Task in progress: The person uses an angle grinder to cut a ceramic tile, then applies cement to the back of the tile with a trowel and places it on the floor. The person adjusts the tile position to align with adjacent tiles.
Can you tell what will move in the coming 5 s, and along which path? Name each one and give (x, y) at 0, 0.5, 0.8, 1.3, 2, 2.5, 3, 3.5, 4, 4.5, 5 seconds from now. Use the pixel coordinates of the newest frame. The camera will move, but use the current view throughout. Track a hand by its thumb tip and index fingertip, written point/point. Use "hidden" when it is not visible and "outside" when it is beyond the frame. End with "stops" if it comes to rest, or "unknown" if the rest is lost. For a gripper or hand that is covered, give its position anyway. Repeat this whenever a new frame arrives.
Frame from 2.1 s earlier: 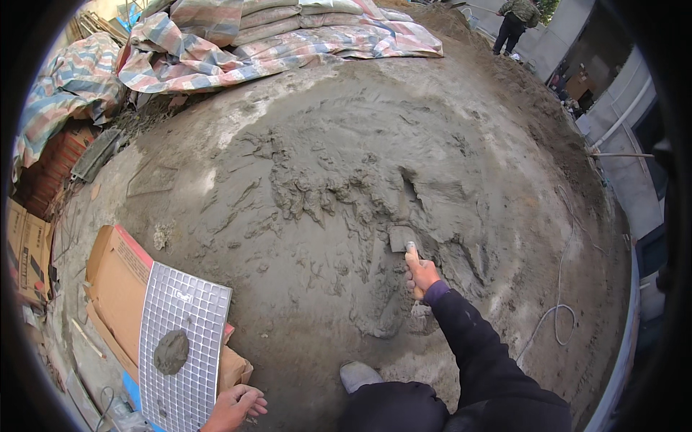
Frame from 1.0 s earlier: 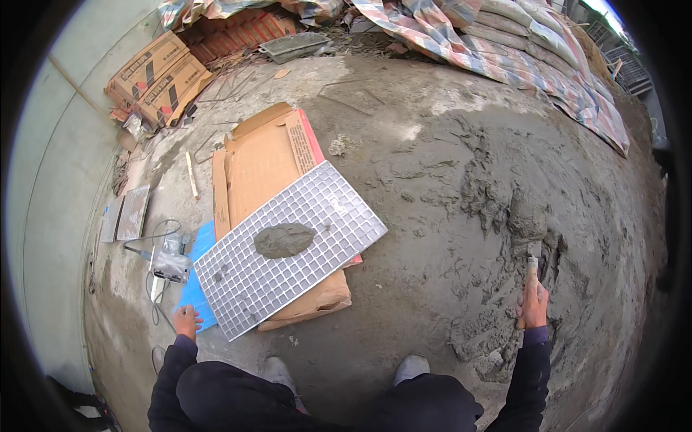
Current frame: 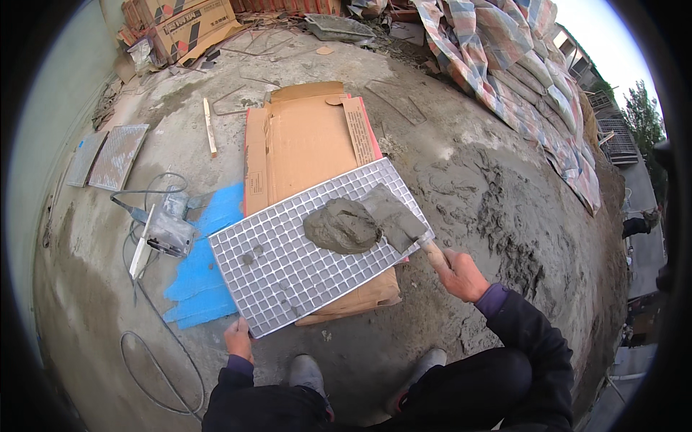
steel trowel with wooden handle: (411, 230) (391, 224) (404, 230) (416, 221) (394, 232) (468, 269) (505, 256) (397, 206) (420, 198) (393, 200) (374, 218)
left hand: (241, 317)/(250, 319) (239, 316)/(249, 321) (234, 318)/(244, 320) (232, 321)/(240, 324) (233, 321)/(241, 323) (229, 319)/(236, 319) (230, 318)/(237, 320) (233, 319)/(242, 322) (230, 321)/(239, 323) (235, 320)/(244, 323) (242, 322)/(249, 336)
right hand: (431, 261)/(442, 272) (407, 243)/(427, 242) (423, 248)/(441, 244) (435, 240)/(442, 249) (415, 249)/(425, 258) (478, 288)/(470, 299) (510, 284)/(517, 291) (407, 230)/(424, 231) (435, 211)/(444, 220) (411, 211)/(424, 234) (396, 223)/(408, 250)

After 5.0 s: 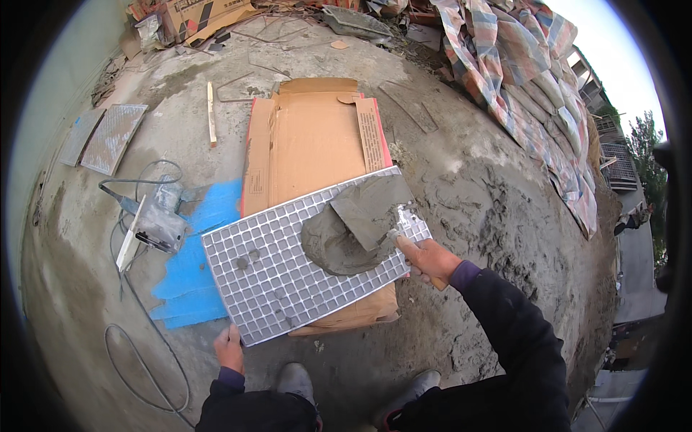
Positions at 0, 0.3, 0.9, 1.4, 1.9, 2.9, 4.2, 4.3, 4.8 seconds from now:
steel trowel with wooden handle: (381, 231) (329, 269) (373, 251) (291, 284) (403, 218) (264, 282) (344, 285) (393, 269) (422, 254)
left hand: (232, 325)/(239, 340) (237, 326)/(241, 342) (240, 324)/(243, 338) (239, 325)/(244, 338) (235, 323)/(240, 336) (242, 323)/(248, 335) (239, 322)/(249, 330) (233, 323)/(244, 331) (223, 321)/(233, 326)
right hand: (403, 239)/(412, 267) (350, 287)/(351, 299) (383, 273)/(400, 286) (299, 307)/(319, 313) (411, 235)/(426, 252) (282, 301)/(305, 304) (366, 306)/(392, 305) (407, 290)/(428, 297) (432, 282)/(447, 286)

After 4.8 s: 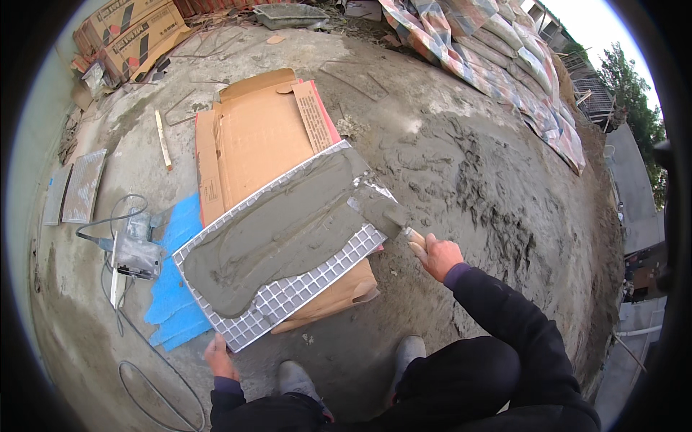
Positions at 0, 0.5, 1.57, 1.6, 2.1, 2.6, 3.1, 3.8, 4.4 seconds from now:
steel trowel with wooden handle: (394, 224) (417, 250) (412, 243) (407, 238) (329, 216) (259, 260) (268, 299) (358, 241) (239, 264)
left hand: (216, 333)/(227, 336) (210, 334)/(219, 335) (211, 333)/(221, 336) (212, 333)/(221, 335) (220, 334)/(231, 337) (228, 332)/(240, 342) (228, 331)/(239, 334) stops
right hand: (410, 250)/(429, 251) (433, 276)/(445, 279) (428, 267)/(440, 273) (425, 265)/(436, 270) (354, 223)/(369, 241) (283, 259)/(312, 271) (289, 289)/(310, 282) (386, 259)/(406, 255) (258, 253)/(288, 249)

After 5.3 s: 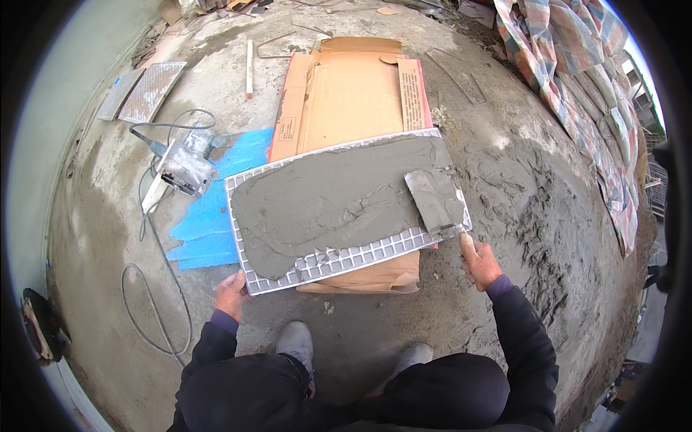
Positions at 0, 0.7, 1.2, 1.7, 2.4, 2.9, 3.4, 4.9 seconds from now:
steel trowel with wooden handle: (442, 217) (361, 254) (458, 227) (315, 241) (309, 226) (282, 209) (295, 220) (460, 219)
right hand: (462, 237)/(460, 259) (395, 261)/(411, 250) (479, 249)/(491, 253) (343, 248)/(364, 258) (344, 240)/(370, 231) (307, 222)/(337, 223) (323, 231)/(351, 234) (484, 238)/(487, 259)

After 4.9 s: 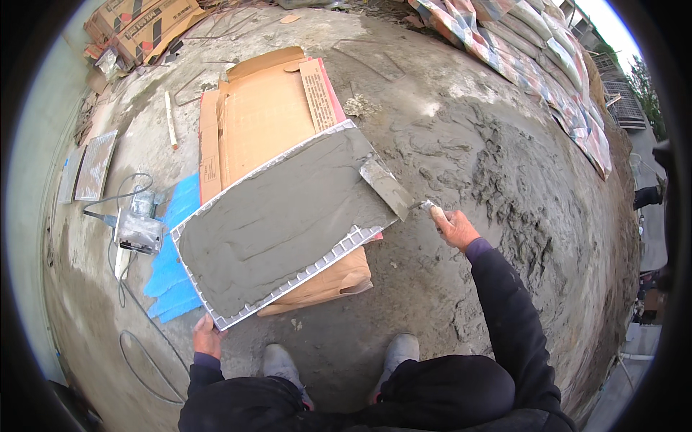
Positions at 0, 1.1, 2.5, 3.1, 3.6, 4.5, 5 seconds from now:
steel trowel with wooden handle: (404, 200) (381, 236) (353, 178) (235, 254) (229, 305) (479, 316) (458, 353)
left hand: (206, 313)/(214, 310) (208, 311)/(216, 308) (212, 315)/(220, 312) (218, 315)/(227, 313) (220, 316)/(230, 314) (203, 315)/(209, 310) (169, 276)/(182, 274)
right hand: (434, 212)/(446, 232) (413, 233)/(431, 231) (385, 194)/(409, 201) (280, 244)/(314, 247) (281, 284)/(305, 269) (472, 331)/(462, 346) (447, 238)/(441, 241)

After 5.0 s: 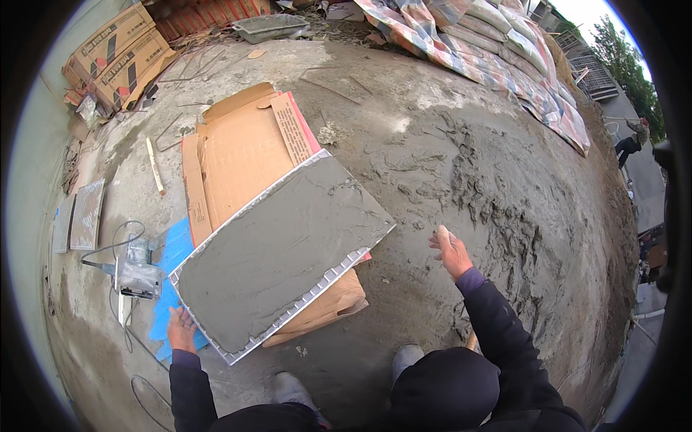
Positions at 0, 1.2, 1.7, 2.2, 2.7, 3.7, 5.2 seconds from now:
rectangular ceramic tile with grid back: (279, 255) (308, 292) outside hidden hidden hidden (629, 370)
left hand: (169, 309)/(182, 307) (113, 309)/(132, 302) unknown
right hand: (441, 231)/(435, 236) (517, 261)/(474, 265) unknown

